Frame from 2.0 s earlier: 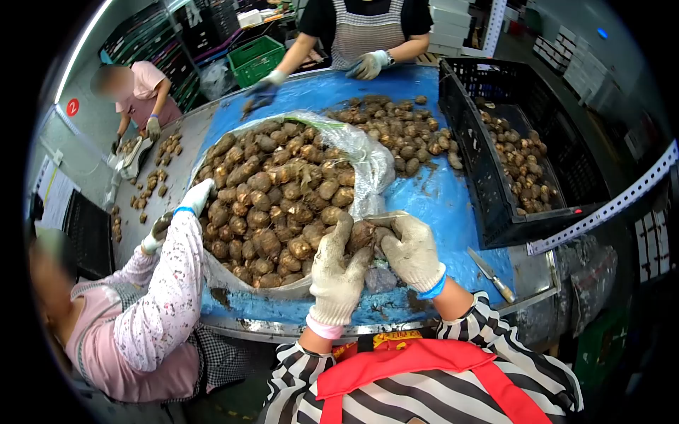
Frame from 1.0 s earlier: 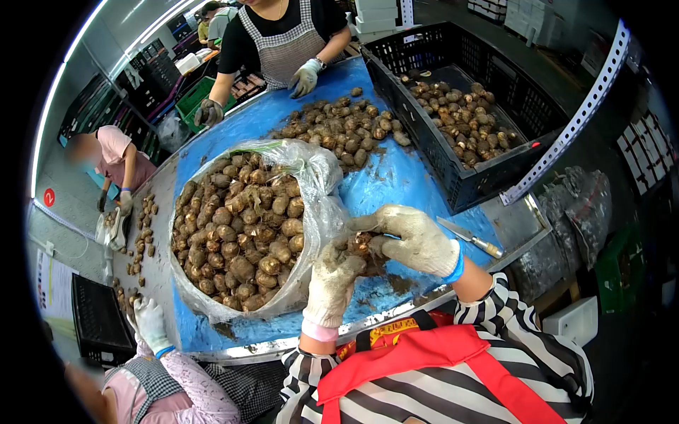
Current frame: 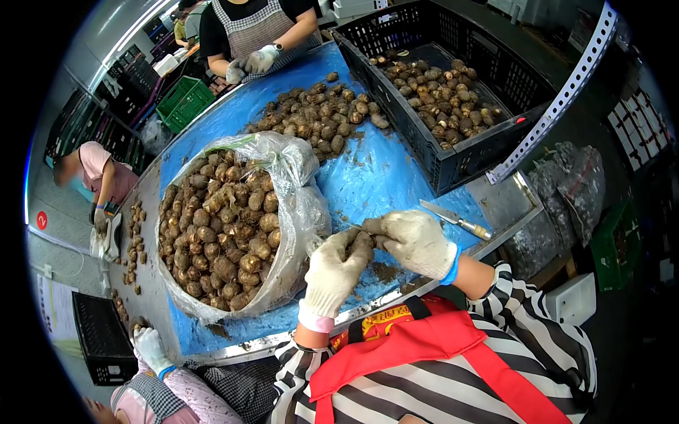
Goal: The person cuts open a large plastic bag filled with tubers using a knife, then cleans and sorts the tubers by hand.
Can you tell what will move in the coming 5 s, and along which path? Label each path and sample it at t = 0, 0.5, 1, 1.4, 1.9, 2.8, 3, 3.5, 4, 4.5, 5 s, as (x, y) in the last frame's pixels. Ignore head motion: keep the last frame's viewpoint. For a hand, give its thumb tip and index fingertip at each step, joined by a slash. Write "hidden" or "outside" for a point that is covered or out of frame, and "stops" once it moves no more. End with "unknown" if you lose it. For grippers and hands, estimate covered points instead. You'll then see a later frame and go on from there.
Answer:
brown taro tuber: (363, 241) (377, 243) (374, 248) (363, 238) (357, 242) (363, 243) (366, 239) (376, 245) (374, 243) (370, 241) (367, 240)
left hand: (366, 243)/(363, 236) (373, 243)/(370, 225) (363, 240)/(369, 231) (377, 252)/(346, 216) (373, 267)/(341, 215) (380, 258)/(353, 217) (377, 260)/(357, 215) (372, 255)/(375, 235) (361, 249)/(376, 231) (373, 250)/(363, 229) (350, 244)/(373, 236)
right hand: (383, 241)/(368, 230) (380, 257)/(376, 254) (391, 243)/(377, 233) (380, 231)/(373, 226) (390, 224)/(375, 203) (381, 246)/(373, 239) (386, 214)/(376, 205) (387, 239)/(365, 228) (390, 240)/(372, 224) (383, 231)/(370, 224) (387, 244)/(372, 225)

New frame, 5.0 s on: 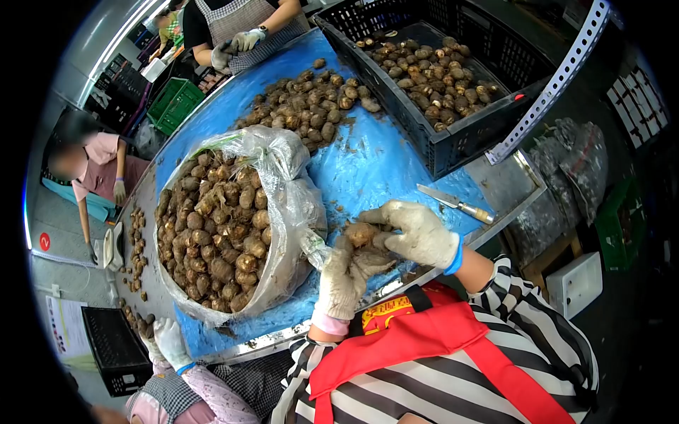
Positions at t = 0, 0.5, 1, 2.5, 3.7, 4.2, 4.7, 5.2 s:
brown taro tuber: (361, 233) (374, 254) (355, 244) (291, 262) (193, 299) hidden hidden hidden
left hand: (343, 239)/(367, 228) (369, 255)/(374, 234) (329, 245)/(346, 226) (287, 292)/(288, 286) (198, 306)/(184, 286) (170, 309)/(171, 302) (155, 263)/(151, 253) (219, 268)/(211, 227)
right hand: (382, 237)/(364, 217) (384, 236)/(377, 235) (372, 249)/(360, 218) (295, 265)/(279, 246) (222, 250)/(201, 227) (263, 243)/(243, 233) (260, 241)/(240, 232) (265, 245)/(248, 232)

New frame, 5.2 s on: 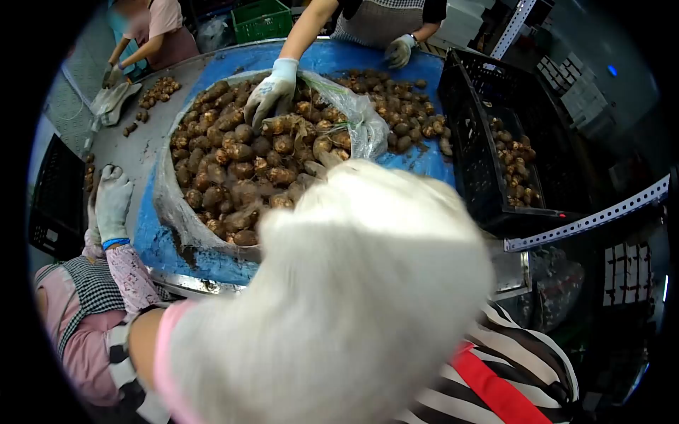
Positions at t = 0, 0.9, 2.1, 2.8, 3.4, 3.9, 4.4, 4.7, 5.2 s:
brown taro tuber with pale cut end: hidden hidden hidden hidden (346, 222) (381, 228) (407, 249) (402, 240) (415, 263)
left hand: (333, 197)/(346, 151) (362, 226)/(374, 184) (339, 319)/(334, 282) (273, 221)/(267, 194) (350, 238)/(340, 205) (384, 240)/(375, 202) (406, 266)/(402, 217) (409, 259)/(390, 198) (416, 280)/(421, 218)
right hand: (311, 201)/(303, 178) (309, 203)/(304, 177) (307, 211)/(302, 173) (292, 215)/(278, 185) (363, 218)/(352, 202) (410, 233)/(401, 212) (420, 229)/(416, 221) (428, 236)/(418, 217) (415, 234)/(401, 254)

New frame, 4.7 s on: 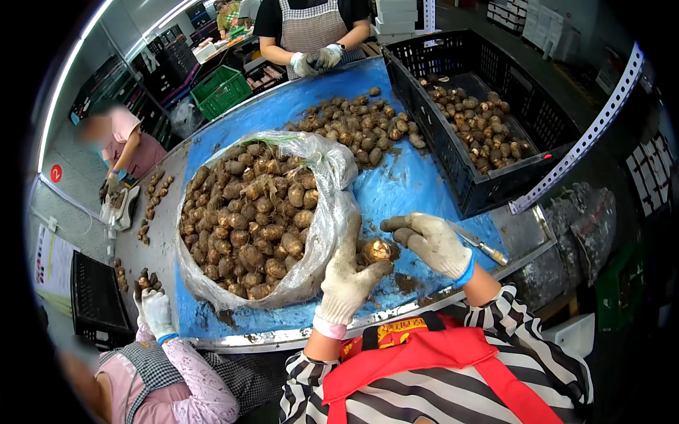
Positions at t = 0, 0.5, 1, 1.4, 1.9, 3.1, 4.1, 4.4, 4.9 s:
brown taro tuber with pale cut end: (378, 251) (396, 267) (384, 239) (384, 236) (383, 240) (342, 239) (340, 238) (353, 244) (383, 274)
left hand: (389, 266)/(355, 219) (404, 282)/(386, 227) (382, 253)/(376, 224) (378, 248)/(374, 222) (382, 251)/(372, 226) (349, 254)/(336, 216) (330, 245)/(337, 219) (344, 250)/(351, 221) (359, 250)/(376, 241)
right hand: (399, 239)/(385, 226) (391, 241)/(389, 263) (408, 241)/(394, 225) (386, 260)/(374, 247) (391, 250)/(403, 246) (452, 296)/(446, 267) (392, 256)/(390, 251) (374, 250)/(371, 237) (375, 237)/(368, 228)

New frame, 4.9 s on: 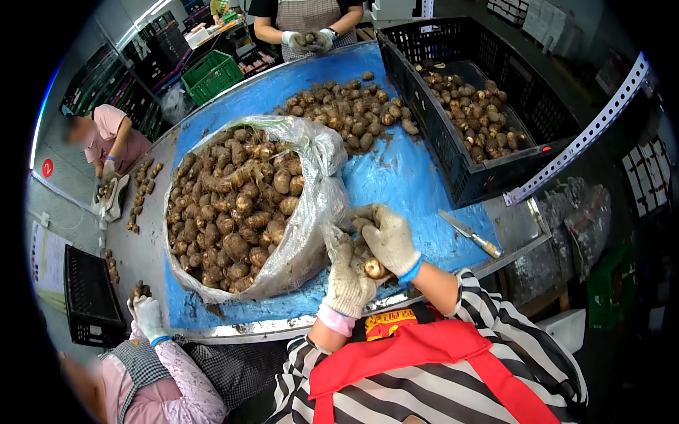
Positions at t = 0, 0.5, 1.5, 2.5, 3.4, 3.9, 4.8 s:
brown taro tuber with pale cut end: (371, 265) (365, 252) (378, 252) (372, 249) (375, 248) (370, 244) (293, 223)
left hand: (346, 239)/(364, 230) (342, 240)/(365, 232) (364, 254)/(378, 237) (366, 255)/(363, 223) (383, 264)/(359, 216) (370, 258)/(361, 234) (272, 238)/(294, 214)
right hand: (363, 226)/(356, 217) (377, 261)/(368, 242) (394, 231)/(379, 228) (384, 246)/(374, 226) (388, 234)/(382, 222) (380, 248)/(375, 223) (391, 260)/(399, 259)

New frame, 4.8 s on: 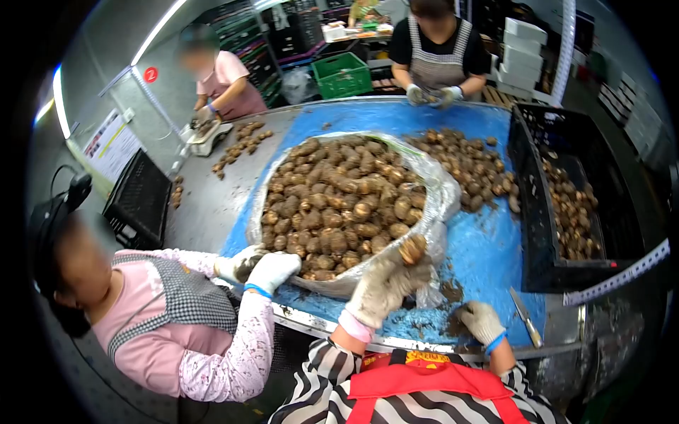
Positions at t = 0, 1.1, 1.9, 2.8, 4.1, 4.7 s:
brown oblong taro tuber: hidden hidden hidden (385, 233) (436, 285) (462, 314)
left hand: (392, 253)/(415, 242) (391, 295)/(392, 274) (393, 300)/(392, 278) (381, 285)/(383, 260) (427, 289)/(436, 270) (453, 315)/(462, 291)
right hand: (459, 313)/(464, 315) (424, 252)/(422, 240) (395, 241)/(407, 225) (391, 245)/(396, 225) (458, 267)/(449, 254) (466, 262)/(434, 266)

